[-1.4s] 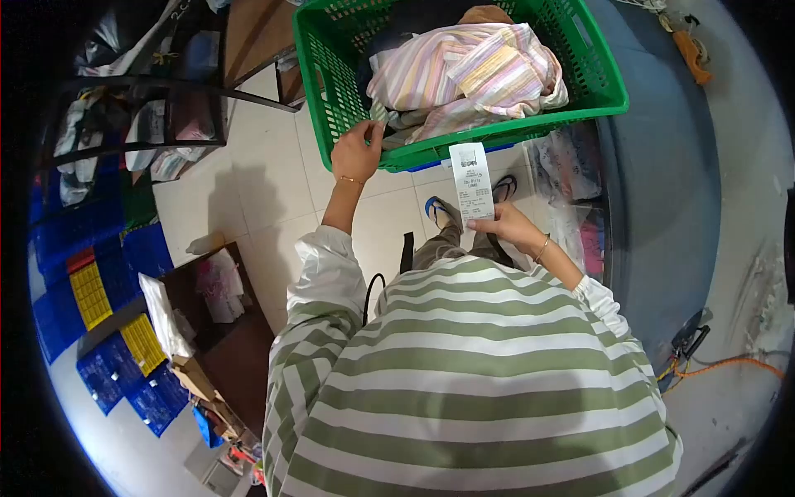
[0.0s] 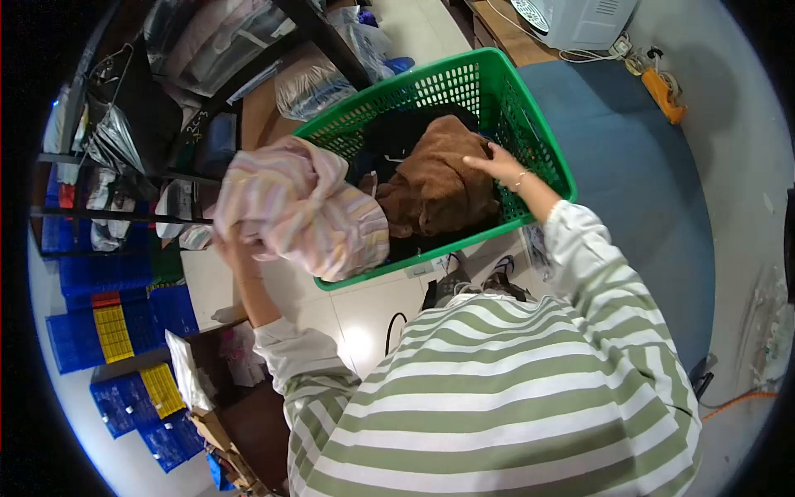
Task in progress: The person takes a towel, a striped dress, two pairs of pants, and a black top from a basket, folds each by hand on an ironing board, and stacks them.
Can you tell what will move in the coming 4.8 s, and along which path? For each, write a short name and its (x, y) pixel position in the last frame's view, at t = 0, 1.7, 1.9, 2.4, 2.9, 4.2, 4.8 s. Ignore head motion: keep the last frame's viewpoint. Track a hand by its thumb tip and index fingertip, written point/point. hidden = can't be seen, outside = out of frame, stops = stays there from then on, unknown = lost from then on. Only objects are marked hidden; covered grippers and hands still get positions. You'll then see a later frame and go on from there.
brown towel: (441, 180) hidden hidden (678, 348) (687, 347) hidden (663, 351)
pink striped dress: (302, 209) hidden hidden (348, 158) stops

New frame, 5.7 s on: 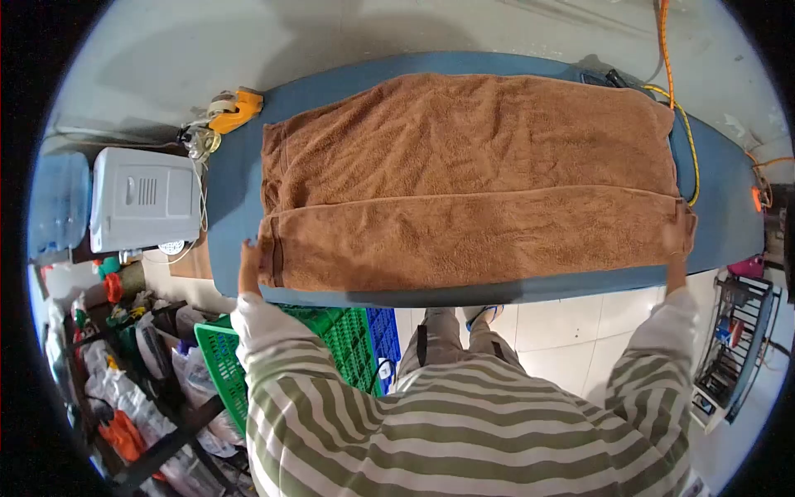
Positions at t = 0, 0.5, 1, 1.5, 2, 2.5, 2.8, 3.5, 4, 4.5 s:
brown towel: (472, 184) (442, 178) (425, 167) (422, 225) (439, 226) (471, 224) (489, 218) (489, 218) (489, 218) (552, 212)
left hand: (262, 245)/(249, 237) (258, 193)/(246, 193) (241, 135)/(243, 134) (243, 265)/(247, 258) (257, 218)/(254, 232) (325, 207)/(307, 187) (485, 269)/(484, 233) (508, 260)/(508, 228) (578, 209)/(580, 181) (599, 252)/(607, 223)
right hand: (667, 215)/(673, 206) (592, 152)/(598, 136) (547, 83)/(545, 78) (597, 229)/(592, 208) (578, 239)/(575, 223) (575, 239)/(570, 226) (634, 206)/(633, 196) (703, 243)/(706, 237) (692, 176)/(696, 172) (684, 246)/(677, 251)

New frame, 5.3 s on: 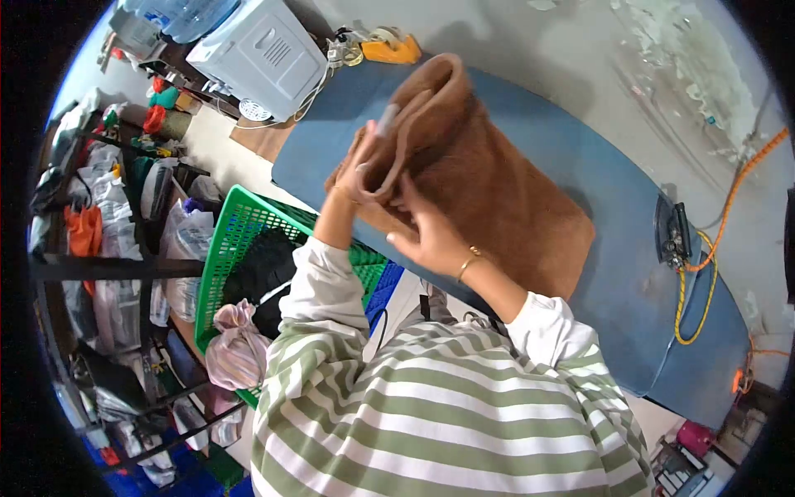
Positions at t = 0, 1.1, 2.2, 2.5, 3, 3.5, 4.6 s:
brown towel: (478, 186) (456, 209) (509, 194) (480, 205) (493, 217) (482, 122) (365, 155)
left hand: (368, 123)/(411, 128) (393, 153)/(387, 130) (438, 154)/(477, 175) (436, 187)/(432, 185) (509, 186)/(504, 165) (430, 115)/(442, 90) (326, 155)/(322, 153)
right hand: (405, 236)/(406, 192) (562, 224)/(573, 218) (469, 220)/(488, 189) (520, 229)/(537, 203) (530, 254)/(534, 247) (508, 206)/(515, 177) (386, 162)/(393, 164)

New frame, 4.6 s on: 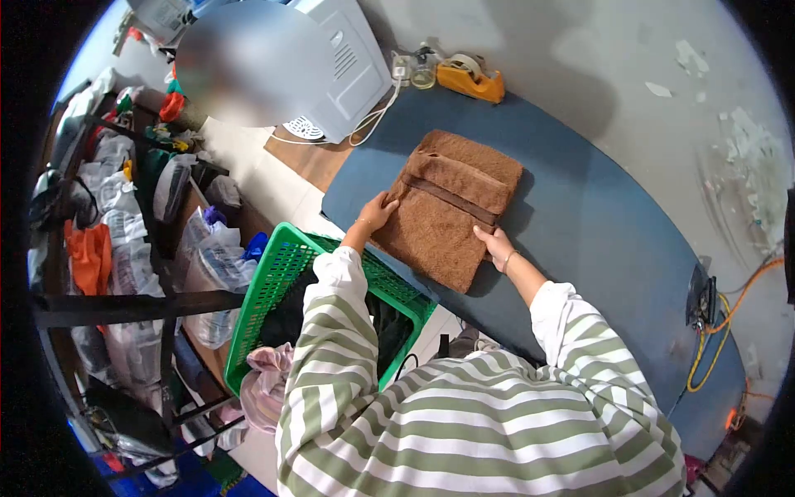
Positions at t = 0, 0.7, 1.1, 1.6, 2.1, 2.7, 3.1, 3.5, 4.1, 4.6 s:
pink striped dress: (266, 385) (266, 385) (293, 395) outside (668, 384) (627, 313) (617, 300) (612, 279) (631, 335) (626, 339)
left hand: (401, 203)/(392, 195) (335, 270)/(306, 244) (306, 409)/(282, 405) outside/(249, 484) (615, 317)/(619, 264) (531, 310)/(532, 300) (398, 250)/(393, 237) (578, 220)/(576, 205) (569, 323)/(559, 312) (619, 321)/(622, 295)
right hand: (476, 226)/(478, 224) (468, 278)/(472, 292) (541, 296)/(535, 300) (497, 416)/(487, 378) (736, 348)/(731, 337) (628, 353)/(637, 330) (646, 308)/(652, 298) (688, 261)/(693, 251) (729, 324)/(724, 324) (659, 361)/(674, 355)

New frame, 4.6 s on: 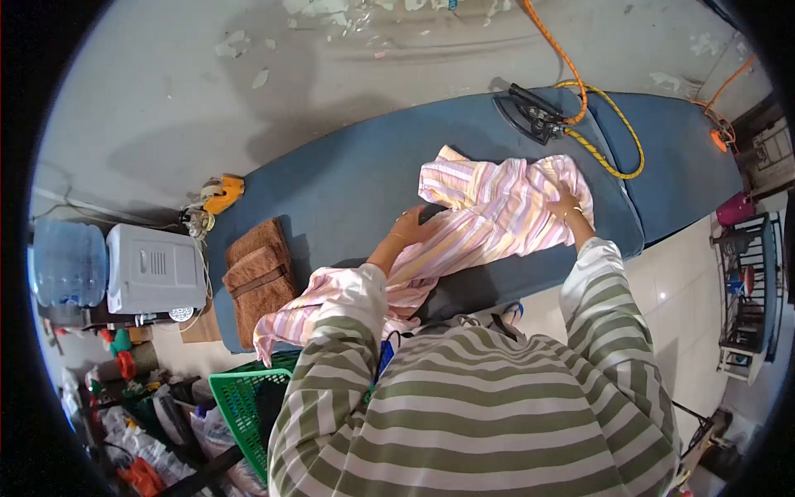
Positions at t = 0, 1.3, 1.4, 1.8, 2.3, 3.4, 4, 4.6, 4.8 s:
pink striped dress: (466, 230) hidden hidden (510, 200) (507, 196) (548, 40) (535, 225) (492, 229) (475, 212)

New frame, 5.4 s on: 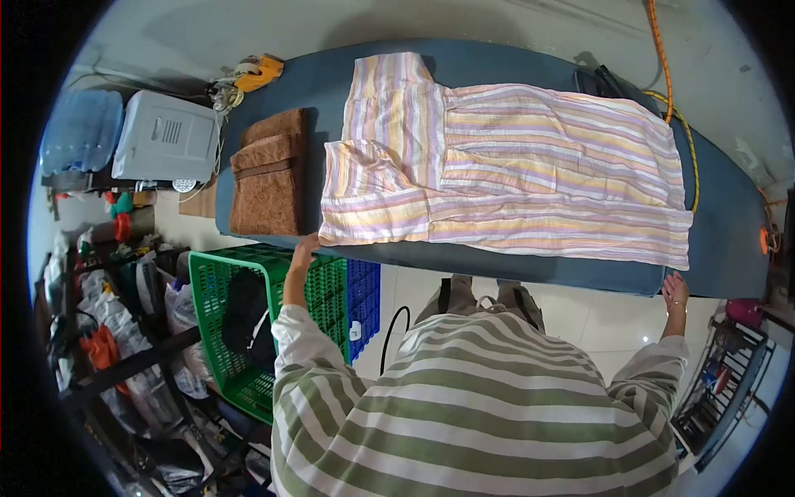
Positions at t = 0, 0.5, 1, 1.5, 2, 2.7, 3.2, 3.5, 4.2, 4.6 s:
pink striped dress: (503, 174) (549, 190) (568, 191) (505, 181) (448, 159) (426, 156) (446, 160) (456, 149) (472, 137) (456, 184)
left hand: (316, 236)/(317, 235) (312, 230)/(308, 237) (372, 224)/(377, 238) (330, 238)/(313, 244) (330, 236)/(322, 233) (326, 228)/(314, 215) (302, 188)/(325, 197) (339, 155)/(328, 152) (347, 67)/(350, 69) (301, 199)/(307, 199)
right hand: (675, 273)/(674, 270) (680, 265)/(684, 267) (691, 272)/(696, 273) (608, 188)/(610, 177) (386, 153)/(391, 144) (359, 145)/(355, 129) (385, 215)/(376, 213) (422, 196)/(407, 192) (582, 107)/(583, 99) (589, 213)/(594, 201)

